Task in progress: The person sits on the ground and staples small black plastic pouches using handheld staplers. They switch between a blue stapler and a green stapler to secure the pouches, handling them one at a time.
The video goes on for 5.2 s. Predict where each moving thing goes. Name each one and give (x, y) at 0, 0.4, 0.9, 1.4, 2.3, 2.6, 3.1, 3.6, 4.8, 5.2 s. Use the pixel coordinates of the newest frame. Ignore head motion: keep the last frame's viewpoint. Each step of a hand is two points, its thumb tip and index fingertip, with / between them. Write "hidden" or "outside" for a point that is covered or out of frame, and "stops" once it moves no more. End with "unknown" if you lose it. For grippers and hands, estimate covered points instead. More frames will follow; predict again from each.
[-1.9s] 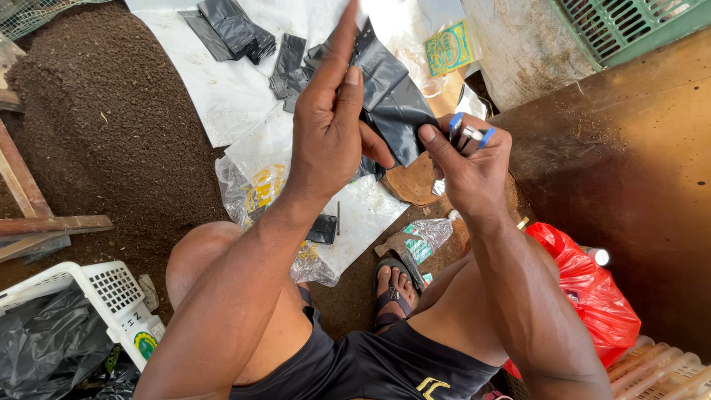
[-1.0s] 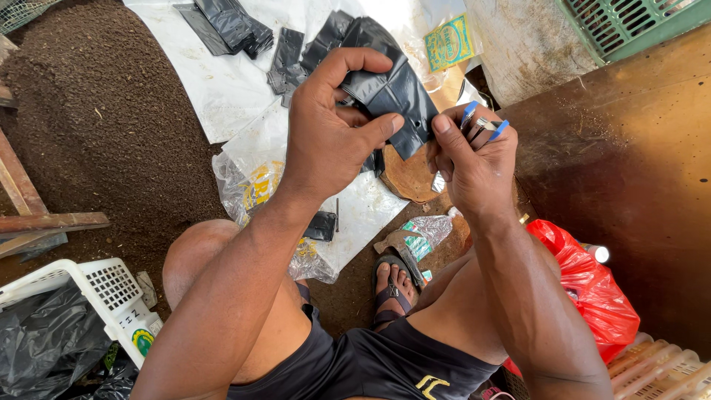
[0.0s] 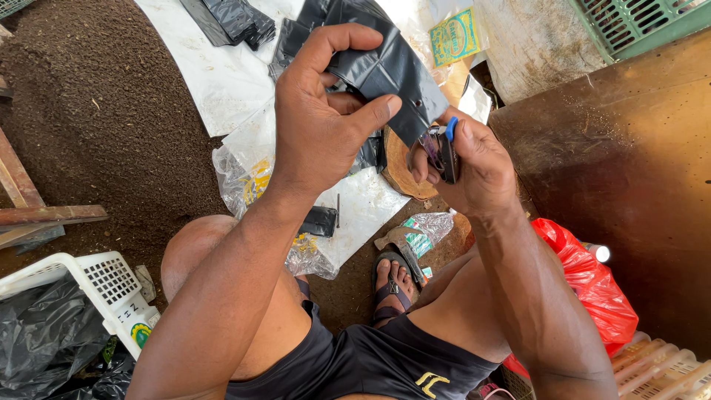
bunch of black plastic pouches: (378, 64) (377, 62) (381, 68) (385, 69) (387, 73) (388, 74) (384, 69) (387, 72) (394, 97) (404, 98)
blue-tipped metal stapler: (442, 150) (436, 147) (430, 143) (431, 139) (448, 135) (446, 132) (430, 147) (419, 146) (492, 134) (501, 137)
left hand: (395, 96)/(375, 45) (392, 96)/(375, 47) (398, 103)/(389, 59) (402, 106)/(393, 64) (401, 111)/(394, 67) (402, 114)/(399, 63) (400, 106)/(392, 62) (402, 108)/(393, 65) (356, 74)/(394, 39) (370, 92)/(397, 65)
right hand: (467, 123)/(430, 121) (458, 131)/(422, 125) (443, 125)/(415, 122) (442, 125)/(418, 122) (458, 118)/(434, 112) (453, 113)/(436, 118) (446, 132)/(415, 125) (426, 133)/(410, 125) (443, 124)/(445, 128) (451, 127)/(452, 132)

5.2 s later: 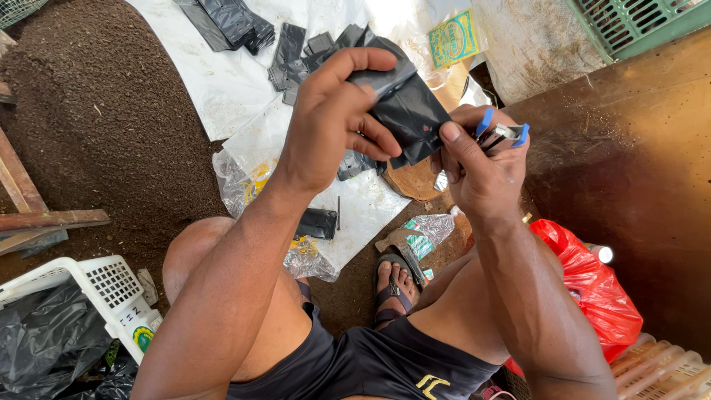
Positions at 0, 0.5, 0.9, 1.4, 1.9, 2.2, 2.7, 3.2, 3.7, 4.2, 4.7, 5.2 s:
bunch of black plastic pouches: (400, 98) (384, 70) (367, 60) (381, 69) (383, 69) (383, 70) (383, 73) (381, 69) (385, 72) (396, 81) (384, 83) (401, 94)
blue-tipped metal stapler: (498, 136) (476, 128) (425, 152) (423, 142) (425, 139) (442, 137) (437, 132) (422, 148) (414, 145) (485, 129) (469, 128) (461, 137)
left hand: (366, 92)/(392, 66) (400, 110)/(387, 47) (387, 97)/(367, 38) (395, 108)/(385, 55) (399, 112)/(387, 59) (398, 110)/(385, 59) (400, 112)/(388, 60) (397, 106)/(382, 55) (399, 110)/(385, 57) (392, 123)/(396, 69) (358, 69)/(341, 9) (381, 89)/(389, 65)
right hand: (447, 127)/(449, 131) (441, 122)/(439, 117) (446, 130)/(415, 131) (436, 126)/(409, 118) (431, 124)/(417, 126) (455, 115)/(428, 109) (444, 113)/(432, 119) (433, 135)/(409, 122) (422, 135)/(407, 124) (438, 125)/(450, 125) (415, 134)/(438, 117) (422, 129)/(434, 137)

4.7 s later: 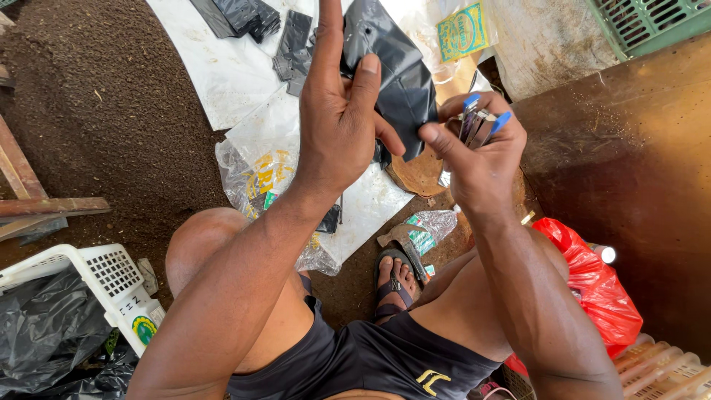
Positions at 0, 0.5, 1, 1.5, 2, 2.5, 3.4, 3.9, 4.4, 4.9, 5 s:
bunch of black plastic pouches: (394, 76) (411, 87) (407, 93) (409, 87) (409, 75) (387, 59) stops
blue-tipped metal stapler: (479, 124) (470, 133) (472, 131) (494, 124) (491, 115) (475, 127) (423, 142) (423, 140) (434, 140) stops
left hand: (369, 60)/outside (390, 82)/(400, 57) (387, 74)/(416, 53) (398, 94)/(419, 73) (416, 97)/(422, 65) (397, 89)/(395, 32) (401, 97)/(391, 39) (400, 97)/(394, 34) (399, 96)/(386, 38) stops
right hand: (423, 129)/(448, 112) (431, 125)/(443, 132) (429, 129)/(447, 125) (456, 116)/(458, 107) (439, 127)/(451, 98) (433, 126)/(439, 117) (441, 127)/(412, 119) (438, 127)/(416, 123) (453, 121)/(423, 114) (456, 118)/(430, 109) (454, 118)/(429, 112)

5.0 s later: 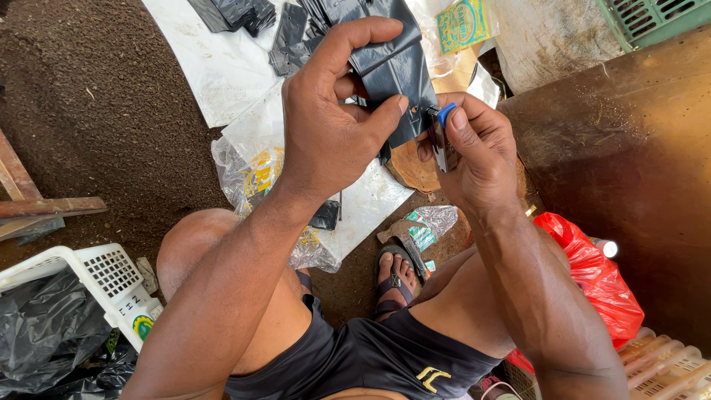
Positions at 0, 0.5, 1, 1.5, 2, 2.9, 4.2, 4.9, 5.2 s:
bunch of black plastic pouches: (386, 58) (382, 53) (384, 54) (390, 54) (403, 72) (407, 91) (381, 54) (390, 66) (389, 67)
blue-tipped metal stapler: (440, 134) (434, 141) (418, 143) (417, 138) (494, 119) (486, 119) (432, 142) (429, 137) (428, 137)
left hand: (400, 95)/(390, 34) (402, 91)/(385, 34) (404, 91)/(387, 38) (407, 91)/(390, 41) (398, 111)/(411, 49) (393, 83)/(417, 62) (394, 76)/(382, 40) (406, 92)/(402, 56) (409, 90)/(405, 58)
right hand: (456, 115)/(430, 108) (454, 124)/(423, 113) (433, 129)/(416, 133) (425, 126)/(407, 118) (446, 115)/(459, 114) (444, 106)/(450, 98) (466, 115)/(428, 112) (448, 116)/(419, 118) (444, 115)/(419, 118)

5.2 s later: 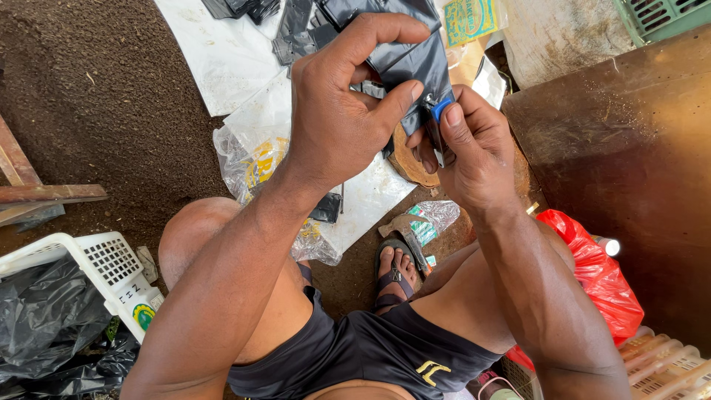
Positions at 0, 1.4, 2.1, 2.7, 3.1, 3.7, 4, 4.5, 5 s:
blue-tipped metal stapler: (437, 128) (455, 124) (427, 136) stops
left hand: (419, 78)/(417, 43) (420, 83)/(417, 45) (410, 70)/(401, 32) (412, 70)/(403, 32) (411, 70)/(399, 35) (411, 72)/(400, 36) (413, 74)/(404, 38) (418, 75)/(412, 41) (416, 80)/(405, 41)
right hand: (454, 105)/(427, 108) (479, 101)/(447, 103) (456, 121)/(418, 120) (459, 125)/(413, 111) (460, 111)/(419, 117) (451, 118)/(420, 124) stops

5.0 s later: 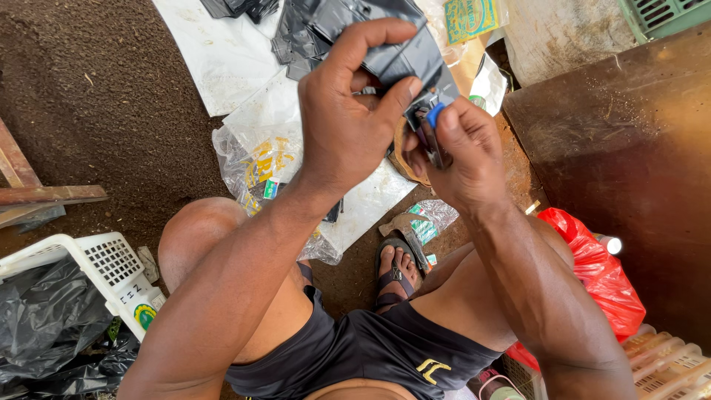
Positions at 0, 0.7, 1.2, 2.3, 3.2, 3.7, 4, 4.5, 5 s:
bunch of black plastic pouches: (394, 51) (384, 42) (367, 34) (403, 39) (402, 34) (403, 40) (396, 37) (382, 40) (388, 46)
blue-tipped metal stapler: (430, 133) (435, 134) (452, 121) (459, 113) (456, 125) stops
left hand: (415, 78)/(404, 39) (404, 65)/(387, 23) (390, 62)/(370, 17) (437, 104)/(414, 29) (433, 99)/(406, 12) (427, 98)/(410, 21) (420, 82)/(403, 16) (408, 77)/(397, 14) (410, 84)/(403, 21)
right hand: (449, 111)/(425, 121) (481, 96)/(413, 109) (470, 122)/(450, 102) (471, 114)/(454, 98) (464, 118)/(449, 90) (478, 108)/(450, 82) (475, 107)/(451, 78) (482, 97)/(441, 79) (478, 96)/(444, 81)

